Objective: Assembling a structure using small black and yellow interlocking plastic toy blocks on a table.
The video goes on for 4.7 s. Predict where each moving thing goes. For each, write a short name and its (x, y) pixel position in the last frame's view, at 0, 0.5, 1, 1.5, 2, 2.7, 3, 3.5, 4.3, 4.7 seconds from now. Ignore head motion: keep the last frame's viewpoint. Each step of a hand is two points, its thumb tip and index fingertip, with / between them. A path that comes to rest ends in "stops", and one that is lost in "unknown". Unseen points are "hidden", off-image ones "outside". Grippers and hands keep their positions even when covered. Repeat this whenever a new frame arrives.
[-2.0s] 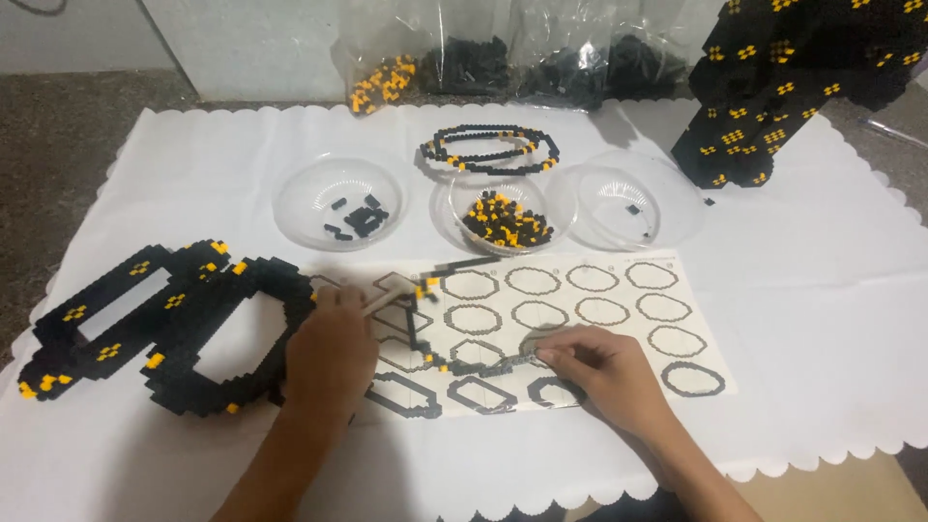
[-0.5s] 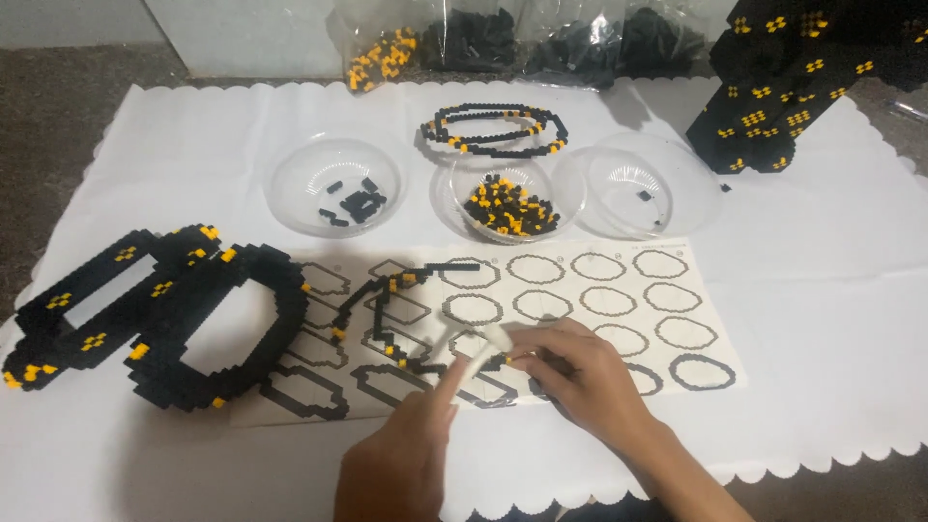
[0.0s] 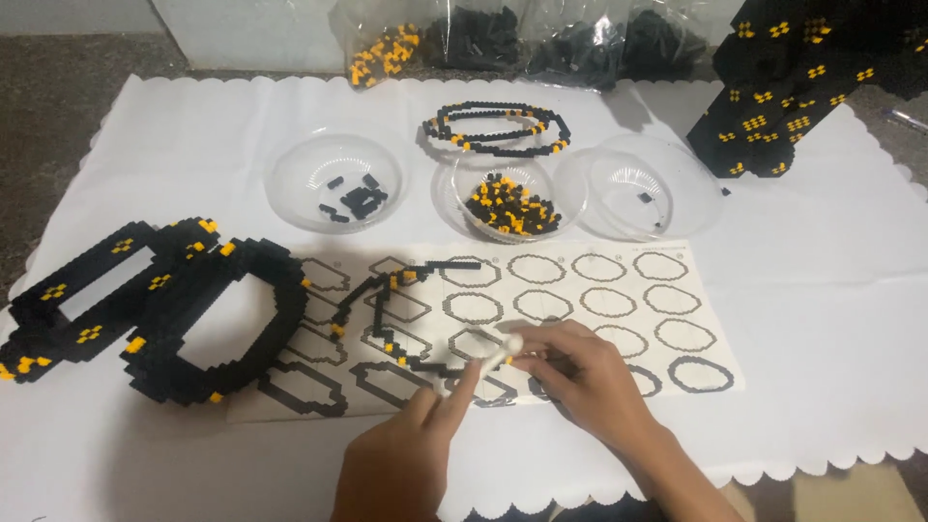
small white toy hammer: (500, 354) (468, 359) (447, 362) (422, 361) (361, 346) (393, 357) (432, 352) (528, 353) (419, 356) (517, 356)
C-shaped black and yellow block frame: (378, 319) (379, 321) (380, 321) (378, 320) (378, 318) (385, 321) (399, 318) stops
left hand: (416, 418)/(467, 360) (400, 435)/(439, 371) (384, 439)/(412, 384) (367, 435)/(389, 380) (340, 423)/(329, 370) (345, 432)/(367, 370) (381, 423)/(408, 365) (451, 413)/(497, 366) (371, 434)/(394, 372) (448, 415)/(488, 365)
right hand: (519, 364)/(507, 335) (501, 374)/(489, 346) (501, 369)/(487, 352) (503, 372)/(489, 353) (503, 373)/(488, 353) (512, 365)/(494, 344) (525, 371)/(514, 347) (530, 373)/(525, 323) (529, 371)/(520, 332) (525, 382)/(521, 327)

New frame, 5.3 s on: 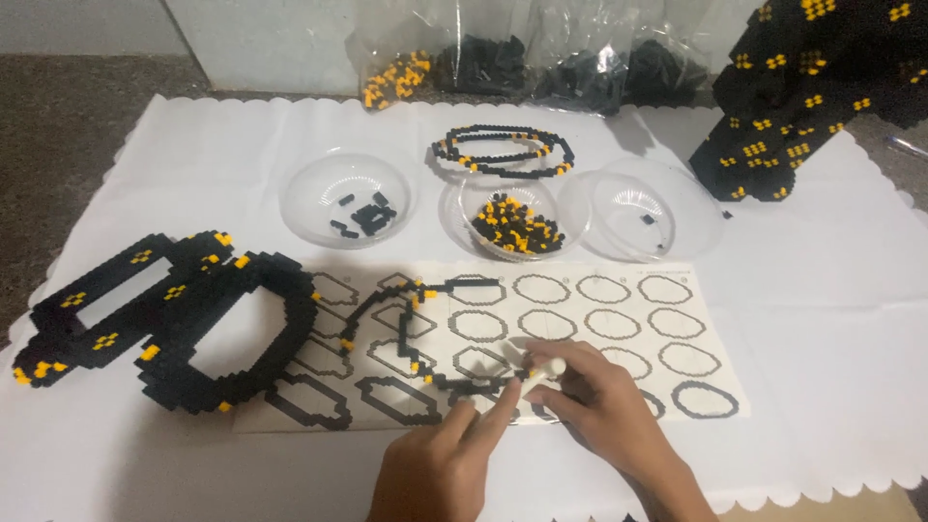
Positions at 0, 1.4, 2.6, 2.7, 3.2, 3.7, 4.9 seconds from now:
small white toy hammer: (544, 373) (404, 222) (425, 246) stops
left hand: (464, 434)/(510, 381) (355, 264)/(366, 237) (382, 270)/(391, 254) (389, 274)/(397, 255) (420, 299)/(410, 274) (423, 309)/(412, 271) (404, 288)/(406, 265)
right hand: (534, 396)/(522, 349) (554, 377)/(556, 347) (630, 233)/(624, 240) stops

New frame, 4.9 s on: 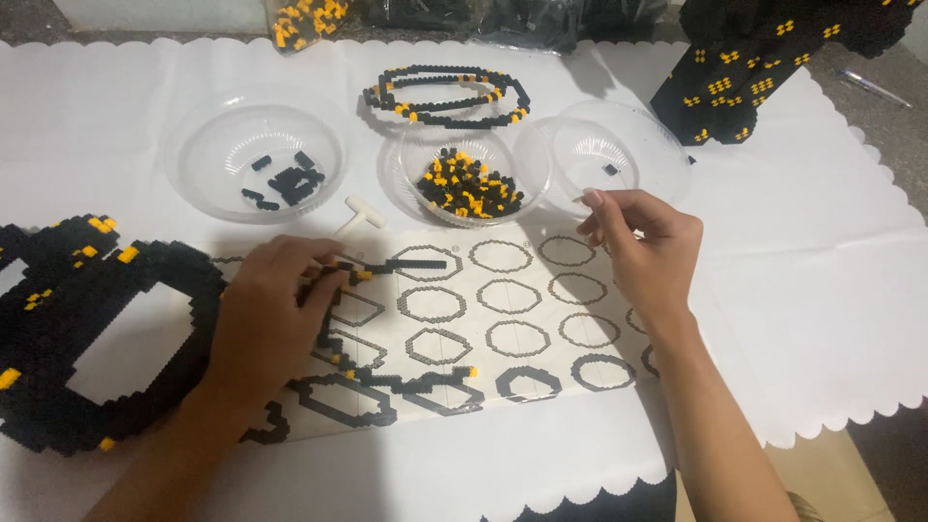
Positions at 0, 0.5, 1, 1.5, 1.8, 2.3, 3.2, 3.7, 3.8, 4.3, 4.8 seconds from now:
C-shaped black and yellow block frame: (325, 331) (325, 331) (325, 331) (321, 335) (315, 336) (309, 314) (331, 308) (345, 255) (351, 247) (345, 253) (340, 248)
short curved black and yellow block strip: (312, 271) (310, 266) (308, 261) hidden hidden hidden hidden hidden (263, 280) stops
left hand: (338, 271)/(337, 243) (331, 283)/(344, 255) (293, 279)/(309, 245) (344, 293)/(342, 258) (345, 293)/(342, 260) (332, 269)/(326, 234) (332, 272)/(314, 250) (352, 287)/(347, 222) (382, 309)/(385, 253) (387, 307)/(390, 286) (381, 301)/(388, 280)
right hand: (594, 192)/(585, 204) (598, 191)/(587, 202) (646, 164)/(629, 179) (655, 159)/(635, 180) (655, 160)/(635, 179) (652, 160)/(634, 178) (503, 347)/(479, 322) (520, 296)/(506, 278) (525, 286)/(512, 268) (523, 294)/(512, 274) (523, 294)/(507, 273)

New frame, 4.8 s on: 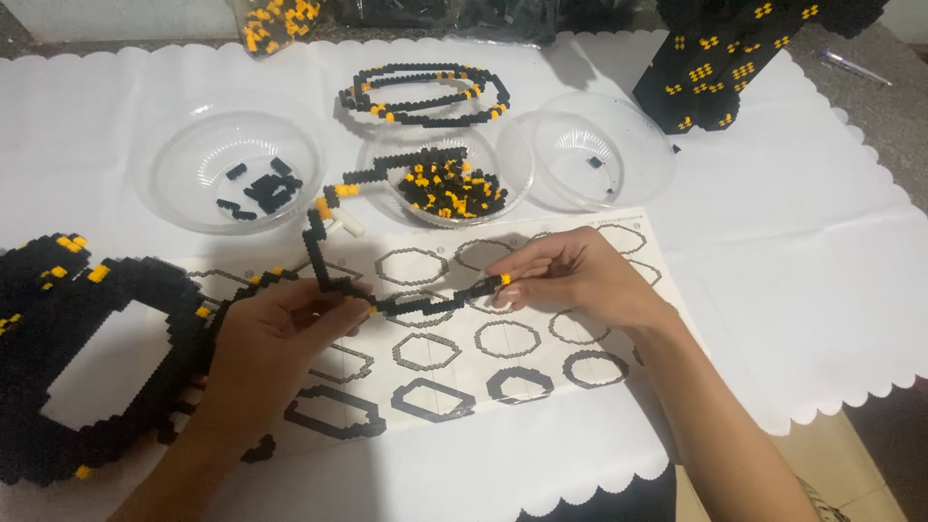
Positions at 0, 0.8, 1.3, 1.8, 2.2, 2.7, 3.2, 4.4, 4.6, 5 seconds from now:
C-shaped black and yellow block frame: (316, 258) (319, 259) (320, 260) (317, 264) (319, 318) (325, 334) (322, 342) (334, 337) (327, 330) (298, 330)
tiny black block: (594, 162) (594, 162) (594, 162) (594, 162) (594, 162) (594, 162) (594, 162) (486, 270) (459, 294) (452, 311)
left hand: (362, 311)/(369, 288) (361, 310)/(367, 289) (358, 312)/(351, 260) (358, 313)/(352, 285) (341, 301)/(322, 253) (348, 312)/(345, 283) (277, 268)/(271, 254) (457, 409)/(452, 350) (429, 374)/(434, 362) (410, 381)/(427, 337)
right hand: (508, 296)/(491, 275) (511, 292)/(499, 282) (508, 296)/(498, 278) (508, 298)/(497, 285) (500, 332)/(493, 323) (491, 350)/(483, 346) (444, 285)/(435, 286) (493, 289)/(490, 270) (465, 305)/(455, 291) (460, 314)/(446, 302)

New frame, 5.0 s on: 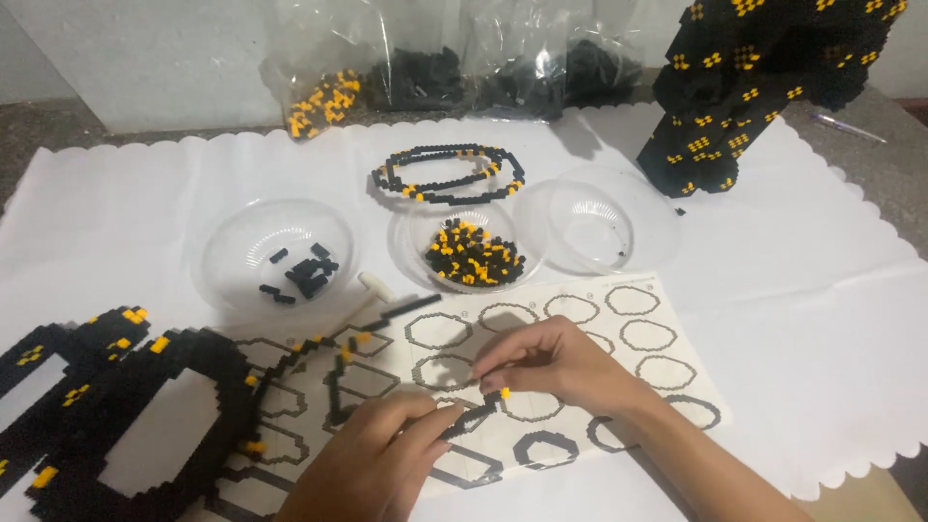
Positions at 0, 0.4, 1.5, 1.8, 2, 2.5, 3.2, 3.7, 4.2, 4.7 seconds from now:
C-shaped black and yellow block frame: (335, 397) (311, 358) (303, 356) (295, 399) (266, 391) (249, 328) (237, 332) (237, 331) (238, 331) (252, 331)
tiny black block: (480, 381) (474, 381) (465, 382) (458, 400) (467, 385) (597, 267) (586, 269) (574, 280) (565, 287) (557, 290)
left hand: (440, 449)/(456, 407) (418, 411)/(437, 385) (461, 423)/(457, 424) (451, 418)/(441, 403) (443, 405)/(436, 403) (423, 395)/(417, 390) (427, 400)/(428, 387) (424, 399)/(428, 385) (429, 402)/(430, 389) (430, 408)/(434, 393)
right hand: (487, 384)/(474, 373) (490, 398)/(467, 371) (474, 390)/(457, 375) (467, 411)/(448, 397) (475, 391)/(460, 381) (597, 286)/(602, 256) (591, 281)/(588, 257) (577, 296)/(580, 267) (572, 301)/(570, 280) (565, 302)/(561, 284)

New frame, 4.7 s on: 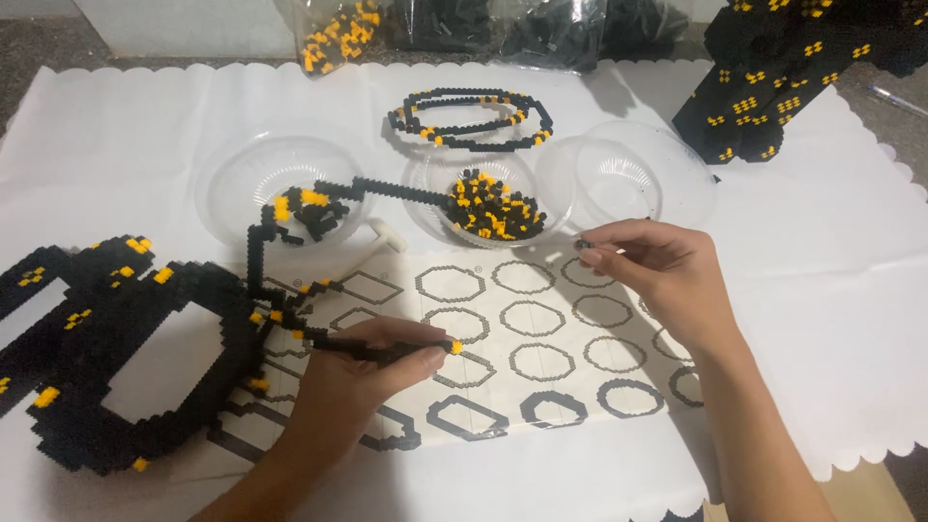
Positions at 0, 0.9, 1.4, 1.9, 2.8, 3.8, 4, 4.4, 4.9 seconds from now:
C-shaped black and yellow block frame: (257, 265) (276, 270) (288, 267) (254, 303) (282, 272) (290, 271) (285, 271) stops
tiny black block: (581, 245) (573, 251) (573, 251) (573, 253) (562, 274) (534, 284) (536, 279) (542, 277) (545, 272)
left hand: (441, 357)/(445, 342) (447, 360)/(428, 350) (455, 368)/(432, 355) (451, 361)/(418, 363) (453, 362)/(428, 356) (460, 367)/(438, 356) (455, 363)/(432, 359) (456, 366)/(427, 360) (454, 366)/(424, 359)
right hand: (590, 258)/(586, 239) (582, 262)/(574, 248) (583, 262)/(575, 248) (580, 267)/(576, 249) (569, 287)/(566, 273) (553, 292)/(536, 278) (556, 290)/(540, 273) (560, 284)/(548, 272) (562, 283)/(553, 264)

